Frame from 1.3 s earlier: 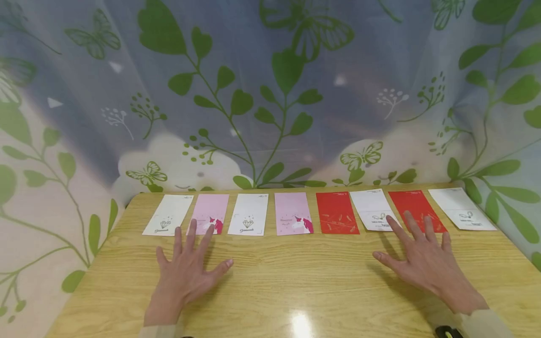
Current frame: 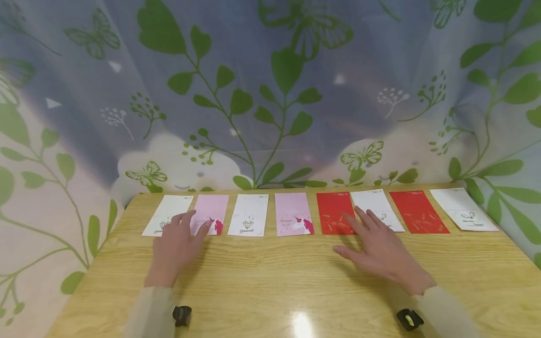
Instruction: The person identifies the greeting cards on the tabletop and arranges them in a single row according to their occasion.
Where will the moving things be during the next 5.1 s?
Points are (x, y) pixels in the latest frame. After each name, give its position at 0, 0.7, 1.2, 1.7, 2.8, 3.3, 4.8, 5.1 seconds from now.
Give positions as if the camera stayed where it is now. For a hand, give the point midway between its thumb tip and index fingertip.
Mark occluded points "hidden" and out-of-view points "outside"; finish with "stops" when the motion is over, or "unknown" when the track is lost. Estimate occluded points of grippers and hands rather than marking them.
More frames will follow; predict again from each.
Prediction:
pink unicorn greeting card: (209, 214) (209, 214) (209, 216) (205, 217) (224, 239) (219, 252) (168, 275) (160, 280)
left hand: (206, 215) (211, 212) (208, 221) (194, 217) (209, 234) (205, 248) (163, 269) (155, 273)
right hand: (337, 228) (293, 221) (283, 221) (276, 222) (250, 217) (240, 227) (195, 248) (193, 259)

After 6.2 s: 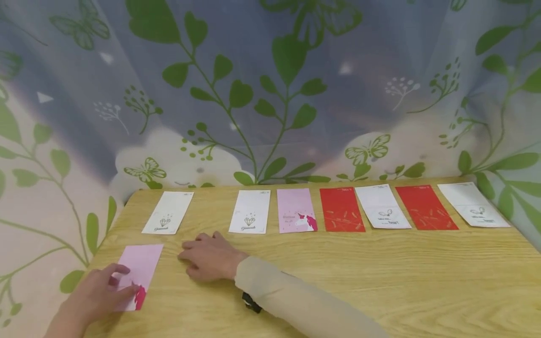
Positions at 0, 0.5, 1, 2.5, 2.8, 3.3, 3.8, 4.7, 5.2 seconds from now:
pink unicorn greeting card: (297, 210) (297, 210) (297, 210) (295, 212) (294, 213) (293, 215) (293, 214) (293, 212) (282, 221)
left hand: (143, 275) (152, 243) (184, 229) (268, 214) (264, 209) (280, 205) (280, 204) (279, 194) (269, 198)
right hand: (188, 258) (208, 249) (234, 225) (299, 206) (298, 206) (298, 207) (297, 207) (299, 189) (292, 197)

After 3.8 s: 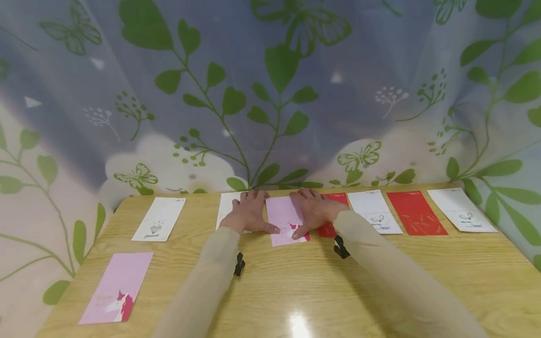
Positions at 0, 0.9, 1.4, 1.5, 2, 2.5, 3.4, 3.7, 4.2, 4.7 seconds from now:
pink unicorn greeting card: (287, 220) (286, 218) (275, 227) (271, 230) (252, 246) (229, 258) (188, 278) (181, 282) (166, 285) (161, 285)
left hand: (274, 210) (272, 199) (263, 204) (259, 207) (242, 221) (220, 230) (166, 250) (150, 265) (152, 271) (150, 271)
right hand: (290, 212) (292, 194) (285, 203) (282, 206) (266, 219) (246, 229) (208, 246) (199, 248) (191, 253) (188, 255)

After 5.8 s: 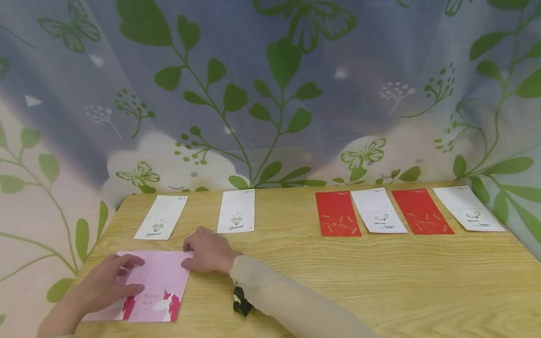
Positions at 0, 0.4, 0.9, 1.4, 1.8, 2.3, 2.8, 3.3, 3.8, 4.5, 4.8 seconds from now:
white diamond greeting card: (161, 217) (161, 217) (161, 217) (163, 217) (164, 218) (167, 216) (181, 216) (195, 220) (204, 231) (221, 259) (224, 271)
left hand: (151, 270) (150, 249) (158, 214) (164, 219) (161, 219) (158, 212) (174, 209) (186, 218) (195, 208) (208, 230) (209, 242)
right hand: (190, 255) (193, 241) (201, 224) (209, 220) (212, 220) (211, 215) (215, 199) (220, 198) (227, 204) (236, 228) (238, 239)

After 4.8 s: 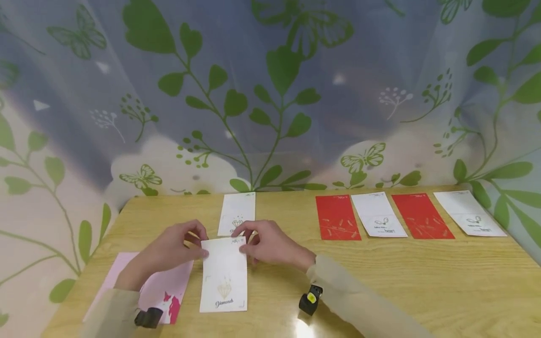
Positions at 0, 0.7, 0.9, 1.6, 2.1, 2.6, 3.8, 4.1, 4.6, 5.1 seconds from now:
white diamond greeting card: (224, 273) (220, 286) (220, 286) (218, 285) (218, 285) stops
left hand: (210, 244) (166, 260) (158, 270) (159, 271) (159, 272) (159, 273) (209, 283) (208, 282) (208, 258) (218, 218)
right hand: (238, 241) (234, 249) (235, 249) (236, 250) (235, 251) (234, 252) (235, 257) (234, 256) (237, 243) (250, 213)

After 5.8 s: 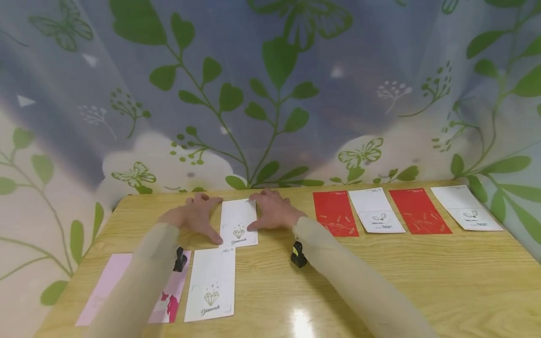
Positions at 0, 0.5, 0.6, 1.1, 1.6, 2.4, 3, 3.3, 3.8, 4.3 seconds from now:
white diamond greeting card: (239, 223) (238, 219) (238, 218) (245, 211) (254, 207) (259, 221) (264, 241) (266, 254) (266, 269) (260, 276)
left hand: (226, 216) (228, 201) (231, 197) (238, 189) (242, 186) (244, 198) (246, 216) (241, 230) (230, 266) (235, 265)
right hand: (250, 210) (250, 207) (251, 206) (257, 199) (266, 186) (268, 195) (272, 212) (272, 224) (271, 240) (268, 247)

